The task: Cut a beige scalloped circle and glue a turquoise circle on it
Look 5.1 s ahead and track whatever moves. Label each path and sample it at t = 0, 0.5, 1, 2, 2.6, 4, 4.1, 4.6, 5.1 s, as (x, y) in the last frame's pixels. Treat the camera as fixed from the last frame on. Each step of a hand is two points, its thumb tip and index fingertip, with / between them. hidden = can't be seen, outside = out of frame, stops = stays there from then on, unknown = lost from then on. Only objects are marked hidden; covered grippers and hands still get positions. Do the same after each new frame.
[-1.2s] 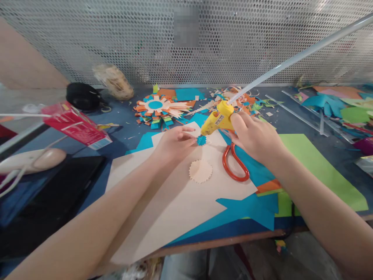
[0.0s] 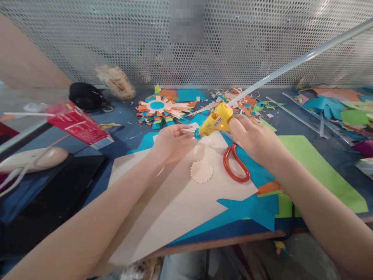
yellow hot glue gun: (220, 119) (222, 117) (224, 116) (239, 114) (241, 134) (247, 136) stops
small turquoise paper circle: (198, 134) (197, 132) (197, 132) (185, 121) (187, 123) (208, 162) (208, 163) (210, 174) (208, 174)
left hand: (194, 135)/(192, 128) (195, 132)/(192, 127) (195, 133)/(191, 127) (192, 126)/(187, 118) (192, 127)/(189, 120) (196, 159)/(205, 145) (194, 162)/(204, 146) (194, 164)/(204, 151) (194, 164)/(204, 150)
right hand: (237, 130)/(230, 127) (241, 130)/(231, 127) (238, 130)/(234, 128) (239, 122)/(249, 124) (241, 133)/(243, 127) (215, 162)/(213, 166) (214, 167)/(211, 169) (217, 187)/(210, 183) (214, 182)/(210, 181)

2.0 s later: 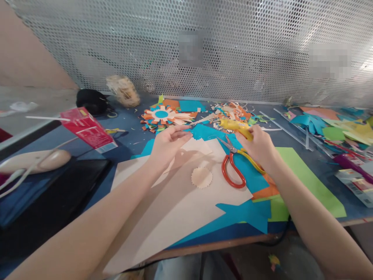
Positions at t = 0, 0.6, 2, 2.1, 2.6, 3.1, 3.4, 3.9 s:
yellow hot glue gun: (236, 127) (237, 144) (243, 146) stops
small turquoise paper circle: (188, 131) (190, 132) (206, 168) (206, 170) (207, 179) (205, 179) stops
left hand: (196, 135)/(190, 128) (195, 137)/(192, 130) (196, 166)/(205, 153) (195, 168)/(204, 154) (194, 170)/(203, 159) stops
right hand: (236, 134)/(244, 136) (237, 143)/(239, 138) (215, 169)/(212, 172) (214, 173)/(211, 175) (216, 192)/(209, 189) (214, 187)/(209, 188) (214, 185)/(210, 188) (211, 174)/(203, 175)

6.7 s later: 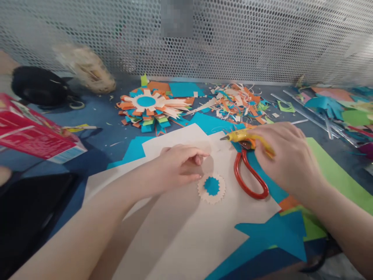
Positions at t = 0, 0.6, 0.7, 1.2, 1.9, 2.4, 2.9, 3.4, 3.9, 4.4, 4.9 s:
yellow hot glue gun: (249, 138) (249, 134) (255, 119) (266, 101) (254, 115) (249, 117) stops
left hand: (200, 175)/(208, 159) (202, 155)/(197, 150) (195, 146)/(190, 142) (203, 152)/(200, 151) (232, 138)/(231, 140) (228, 136)/(230, 132) (229, 137)/(236, 125) (227, 135)/(244, 119) (225, 135)/(241, 121) (225, 135)/(244, 124) (227, 133)/(240, 126)
right hand: (255, 144)/(249, 139) (253, 139)/(258, 139) (261, 131)/(261, 131) (269, 126)/(270, 119) (250, 126)/(252, 121) (254, 129)/(254, 120) (253, 130)/(253, 122) (252, 130)/(253, 123) (246, 130)/(247, 125) (252, 130)/(253, 122) (252, 130)/(252, 124)

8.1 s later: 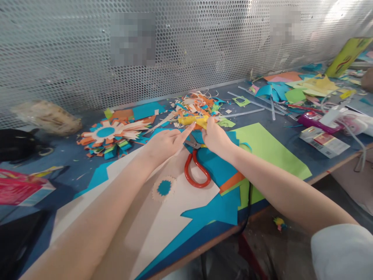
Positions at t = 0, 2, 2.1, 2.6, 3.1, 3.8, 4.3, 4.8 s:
left hand: (176, 136)/(196, 124) (179, 140)/(191, 127) (180, 141)/(193, 126) (180, 143)/(180, 122) (178, 140)/(193, 131) (179, 140)/(194, 126) (180, 141)/(191, 128) (176, 142)/(175, 120)

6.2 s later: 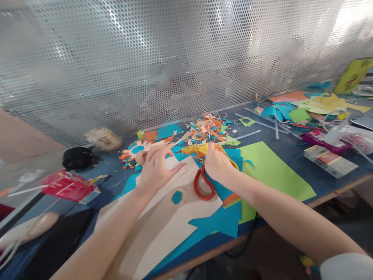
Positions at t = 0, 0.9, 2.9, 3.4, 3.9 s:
yellow hot glue gun: (201, 149) (200, 150) hidden hidden (208, 132)
left hand: (184, 160)/(176, 146) (181, 156)/(178, 142) (187, 122)/(186, 119) (204, 135)/(194, 123) (199, 135)/(192, 125)

